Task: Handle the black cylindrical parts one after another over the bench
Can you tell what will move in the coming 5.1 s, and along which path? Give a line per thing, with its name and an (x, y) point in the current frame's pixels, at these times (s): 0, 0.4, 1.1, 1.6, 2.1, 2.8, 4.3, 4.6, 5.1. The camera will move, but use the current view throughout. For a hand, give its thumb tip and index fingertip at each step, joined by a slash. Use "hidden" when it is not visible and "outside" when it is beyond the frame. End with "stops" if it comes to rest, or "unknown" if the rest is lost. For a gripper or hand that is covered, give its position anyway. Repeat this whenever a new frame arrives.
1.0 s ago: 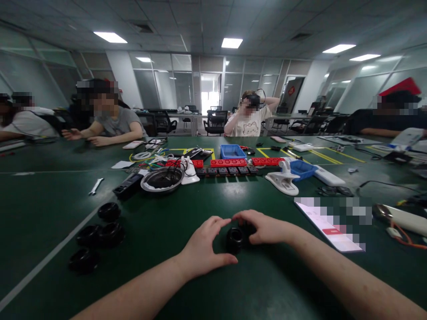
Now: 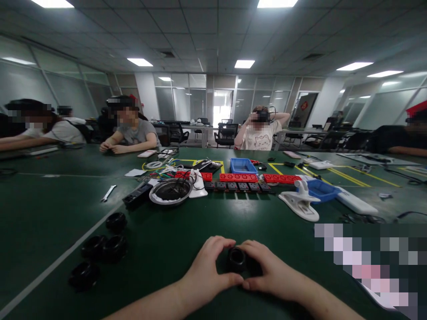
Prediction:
black cylindrical part: (236, 260) (243, 272) (239, 265) (235, 259) (241, 274) (240, 266) stops
left hand: (239, 280)/(237, 246) (239, 294)/(248, 263) (244, 294)/(241, 250) (239, 278)/(232, 254) (244, 303)/(245, 266) (240, 288)/(244, 255) (237, 286)/(243, 261) (239, 285)/(238, 264) (235, 282)/(242, 261)
right hand: (243, 290)/(232, 257) (246, 299)/(243, 272) (245, 295)/(233, 260) (232, 277)/(240, 262) (244, 298)/(242, 274) (246, 296)/(236, 265) (246, 299)/(236, 270) (236, 296)/(245, 271) (248, 293)/(241, 270)

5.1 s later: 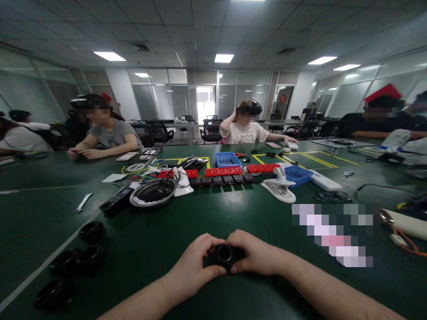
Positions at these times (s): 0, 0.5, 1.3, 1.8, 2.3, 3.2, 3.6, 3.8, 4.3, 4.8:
left hand: (219, 269)/(226, 248) (218, 261)/(224, 243) (219, 273)/(229, 247) (220, 273)/(225, 248) (218, 271)/(219, 249) (219, 258)/(220, 240) (221, 269)/(225, 250) (220, 261)/(217, 247) (222, 277)/(223, 256) (218, 274)/(225, 251)
right hand: (233, 276)/(226, 257) (225, 277)/(221, 247) (232, 278)/(225, 257) (226, 288)/(215, 249) (215, 269)/(225, 256) (215, 265)/(222, 248) (227, 279)/(228, 256) (213, 271)/(225, 254) (225, 285)/(225, 262) (229, 282)/(223, 261)

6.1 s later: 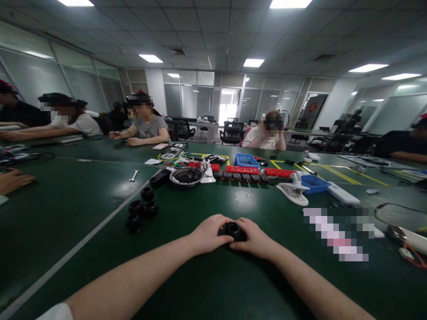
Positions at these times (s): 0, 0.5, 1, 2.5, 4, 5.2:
black cylindrical part: (233, 231) (233, 233) (235, 239) (235, 235) (230, 227) (234, 228)
left hand: (232, 241)/(235, 227) (233, 241)/(232, 229) (234, 253)/(239, 235) (234, 247)/(236, 232) (229, 237)/(231, 221) (231, 240)/(231, 219)
right hand: (231, 248)/(229, 229) (228, 246)/(234, 233) (238, 260)/(237, 243) (234, 254)/(239, 239) (229, 239)/(234, 229) (231, 245)/(235, 225)

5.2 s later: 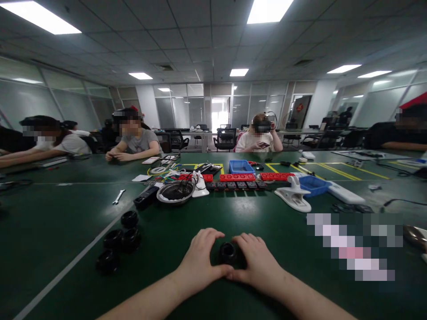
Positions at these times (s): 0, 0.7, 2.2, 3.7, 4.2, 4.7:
black cylindrical part: (228, 253) (230, 256) (231, 259) stops
left hand: (226, 270)/(225, 242) (226, 264)/(229, 249) (229, 269)/(233, 250) (228, 268)/(231, 251) (229, 273)/(235, 255) (229, 270)/(235, 251)
right hand: (227, 277)/(230, 248) (222, 274)/(236, 261) (230, 283)/(237, 265) (224, 276)/(236, 259) (233, 287)/(237, 266) (235, 286)/(229, 258)

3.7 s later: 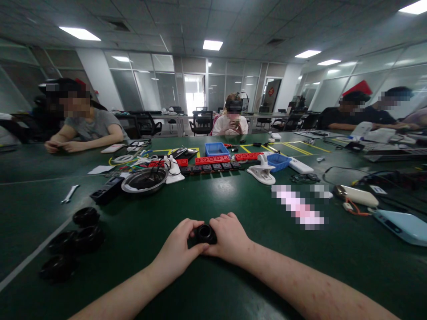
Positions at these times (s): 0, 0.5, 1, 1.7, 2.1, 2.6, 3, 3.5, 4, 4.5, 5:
right hand: (200, 251)/(211, 234) (208, 258)/(212, 240) (210, 257)/(205, 234) (210, 257)/(205, 236) (200, 250)/(208, 231) (200, 250)/(209, 232) (212, 250)/(208, 235) (202, 254)/(207, 227) (202, 254)/(211, 234) (213, 253)/(208, 236) (210, 255)/(204, 234)

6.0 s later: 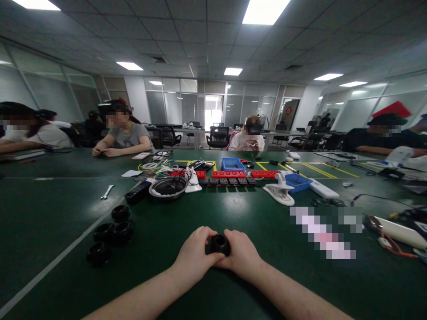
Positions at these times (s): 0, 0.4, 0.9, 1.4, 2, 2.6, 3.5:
right hand: (213, 263)/(223, 246) (222, 268)/(225, 251) (224, 267)/(220, 245) (214, 255)/(226, 243) (216, 263)/(225, 246) (215, 261)/(224, 247) (222, 269)/(218, 243)

